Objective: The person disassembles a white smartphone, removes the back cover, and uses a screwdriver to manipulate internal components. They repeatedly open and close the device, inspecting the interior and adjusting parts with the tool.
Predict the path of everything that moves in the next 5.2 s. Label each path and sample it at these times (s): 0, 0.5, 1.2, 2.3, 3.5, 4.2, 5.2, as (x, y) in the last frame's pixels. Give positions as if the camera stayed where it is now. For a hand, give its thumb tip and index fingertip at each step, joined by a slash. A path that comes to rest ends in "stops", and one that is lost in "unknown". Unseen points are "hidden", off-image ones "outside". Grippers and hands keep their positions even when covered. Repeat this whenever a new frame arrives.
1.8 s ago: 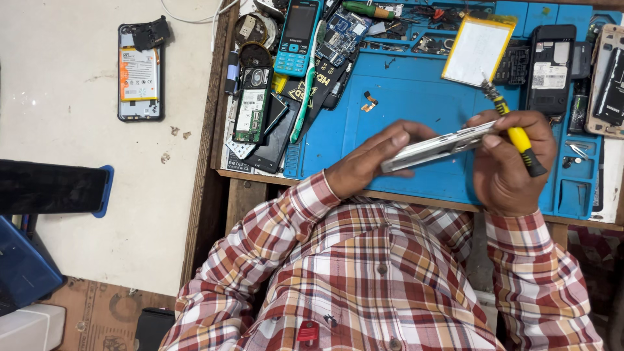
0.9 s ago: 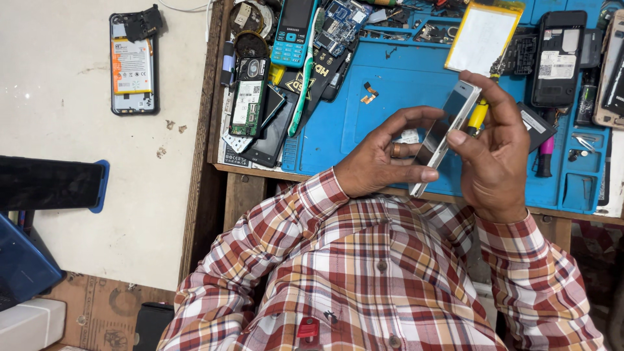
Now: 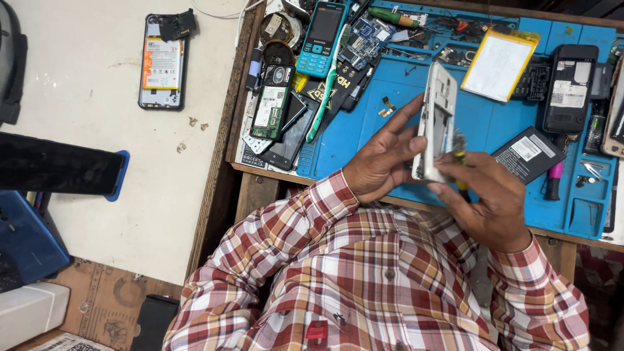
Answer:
white smartphone: (431, 122) (435, 129) (441, 131) (435, 138) (417, 133) (430, 133) (449, 162)
white phone back frame: (439, 122) (446, 127) (496, 107) (494, 107) (438, 134) (432, 134) (450, 163)
yellow and black screwdriver: (459, 161) (463, 163) (499, 150) (483, 154) (441, 179) (423, 178) (499, 156)
left hand: (419, 140)/(424, 95) (414, 133)/(430, 94) (405, 122)/(437, 107) (410, 127)/(435, 128) (399, 127)/(425, 125) (395, 125)/(427, 124) (435, 167)/(452, 150)
right hand: (431, 186)/(440, 165) (432, 185)/(442, 166) (468, 152)/(479, 139) (455, 153)/(468, 145) (408, 196)/(415, 178) (403, 193)/(405, 174) (500, 141)/(495, 131)

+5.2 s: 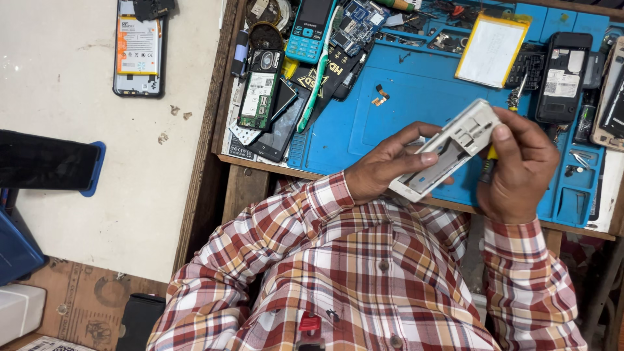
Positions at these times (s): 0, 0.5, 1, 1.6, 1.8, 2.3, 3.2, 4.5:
white smartphone: (446, 150) (440, 133) (433, 154) (437, 150) (434, 147) (448, 162) (450, 165) (442, 149)
white phone back frame: (447, 151) (442, 140) (433, 159) (437, 150) (434, 147) (448, 159) (451, 158) (442, 149)
yellow and black screwdriver: (497, 144) (500, 121) (499, 138) (490, 110) (518, 134) (524, 133) (510, 145) (494, 155)
left hand: (432, 156)/(449, 138) (418, 156)/(437, 127) (415, 157)/(428, 144) (419, 134)/(425, 148) (413, 127)/(432, 131) (424, 139)/(450, 138) (426, 167)/(438, 154) (424, 169)/(443, 150)
right hand: (499, 128)/(494, 117) (477, 135)/(478, 113) (472, 151)/(475, 139) (499, 136)/(473, 142) (512, 149)/(503, 118) (492, 173)/(494, 146) (479, 171)/(481, 160) (442, 177)/(467, 152)

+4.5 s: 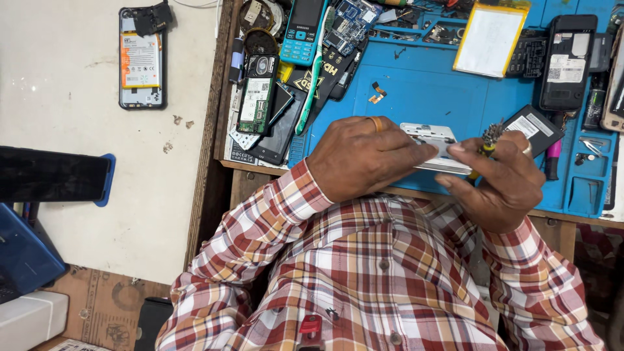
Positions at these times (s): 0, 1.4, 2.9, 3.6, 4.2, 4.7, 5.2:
white smartphone: (432, 148) (445, 155) (432, 130) (403, 129) (398, 128) (405, 136) (421, 147)
white phone back frame: (432, 148) hidden hidden (403, 129) (398, 128) (405, 136) (421, 147)
yellow and black screwdriver: (486, 151) (494, 142) (487, 125) (444, 162) (426, 166) (421, 179) (432, 167)
left hand: (414, 169)/(430, 149) (431, 163)/(439, 145) (395, 121)/(398, 96) (389, 95)/(390, 67) (381, 88)/(405, 98) (391, 99)/(408, 109) (412, 121)/(420, 130)
right hand: (435, 176)/(458, 150) (450, 161)/(468, 146) (456, 145)/(462, 137) (414, 172)/(428, 159) (404, 167)/(406, 163) (396, 163)/(406, 171) (438, 144)/(423, 140)

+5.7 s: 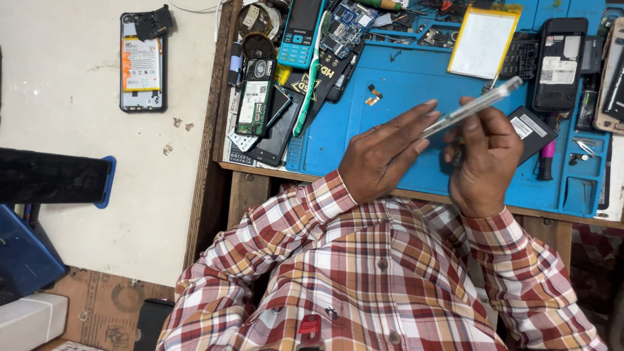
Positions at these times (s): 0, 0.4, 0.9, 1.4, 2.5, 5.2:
white smartphone: (458, 115) (454, 124) (442, 105) (441, 113) (439, 155) (451, 144)
yellow and black screwdriver: (441, 152) (450, 142) (457, 131) (454, 152) (494, 147) (481, 158)
left hand: (427, 150)/(437, 118) (438, 166)/(445, 124) (440, 156)/(443, 104) (418, 136)/(420, 100) (421, 165)/(434, 143) unknown
right hand: (471, 116)/(460, 105) (458, 120)/(443, 112) (452, 134)/(443, 125) (457, 128)/(450, 121) (449, 158)/(463, 141) (488, 128)/(480, 123)

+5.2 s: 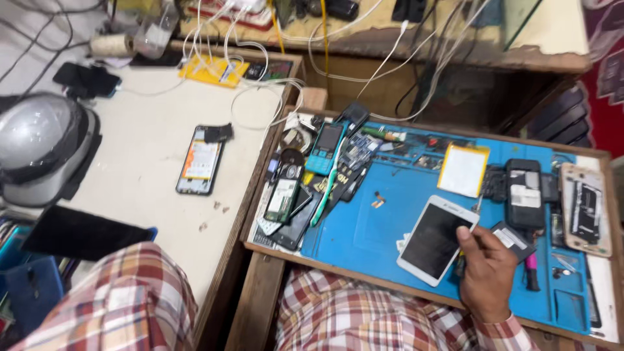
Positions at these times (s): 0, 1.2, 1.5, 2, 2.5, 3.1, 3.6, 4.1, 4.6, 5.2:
white smartphone: (437, 240) (443, 224) (438, 222) (428, 197) (433, 189) (425, 196) (417, 198) (392, 222) (406, 231) (430, 241)
white phone back frame: hidden hidden hidden hidden hidden hidden (417, 198) (396, 222) (408, 231) (430, 242)
yellow and black screwdriver: (462, 253) (474, 224) (458, 220) (458, 228) (470, 228) (467, 241) (455, 242) (426, 253) (446, 248) (462, 241)
right hand: (462, 229)/(458, 226) (446, 232)/(452, 216) (436, 232)/(439, 222) (440, 229)/(434, 223) (452, 224)/(458, 207) (442, 230)/(452, 220) (438, 237)/(440, 227) (408, 257)/(411, 243) (424, 250)/(433, 233) (442, 251)/(446, 243)

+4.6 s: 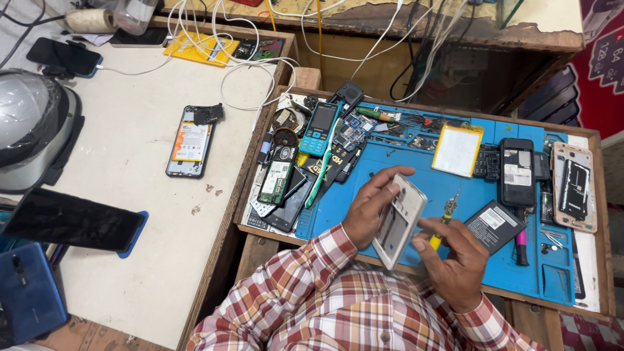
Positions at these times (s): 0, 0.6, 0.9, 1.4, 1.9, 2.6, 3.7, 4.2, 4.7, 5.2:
white smartphone: (398, 220) (421, 230) (428, 237) (424, 242) (416, 240) (407, 193) (397, 200) (404, 207) (397, 209) (399, 211)
white phone back frame: (400, 220) (421, 231) (428, 237) (424, 242) (416, 240) (407, 193) (397, 200) (404, 207) (399, 209) (400, 211)
yellow and black screwdriver: (438, 237) (453, 230) (467, 209) (466, 208) (448, 201) (430, 240) (428, 216) (428, 211) (441, 207) (426, 203)
left hand: (396, 186)/(413, 170) (412, 209)/(417, 216) (424, 209)/(432, 217) (425, 217)/(427, 228) (421, 210)/(428, 211) (396, 185)/(410, 186) (383, 178)/(389, 178) (409, 208)/(403, 180) (386, 201)/(400, 183) (393, 204)/(402, 183)
right hand: (415, 240)/(424, 222) (433, 240)/(437, 232) (462, 220)/(449, 219) (462, 216)/(447, 229) (445, 217)/(431, 213) (427, 222)/(416, 228) (417, 224)/(411, 228) (425, 219)/(412, 231) (416, 202)/(424, 196) (404, 198)/(412, 192)

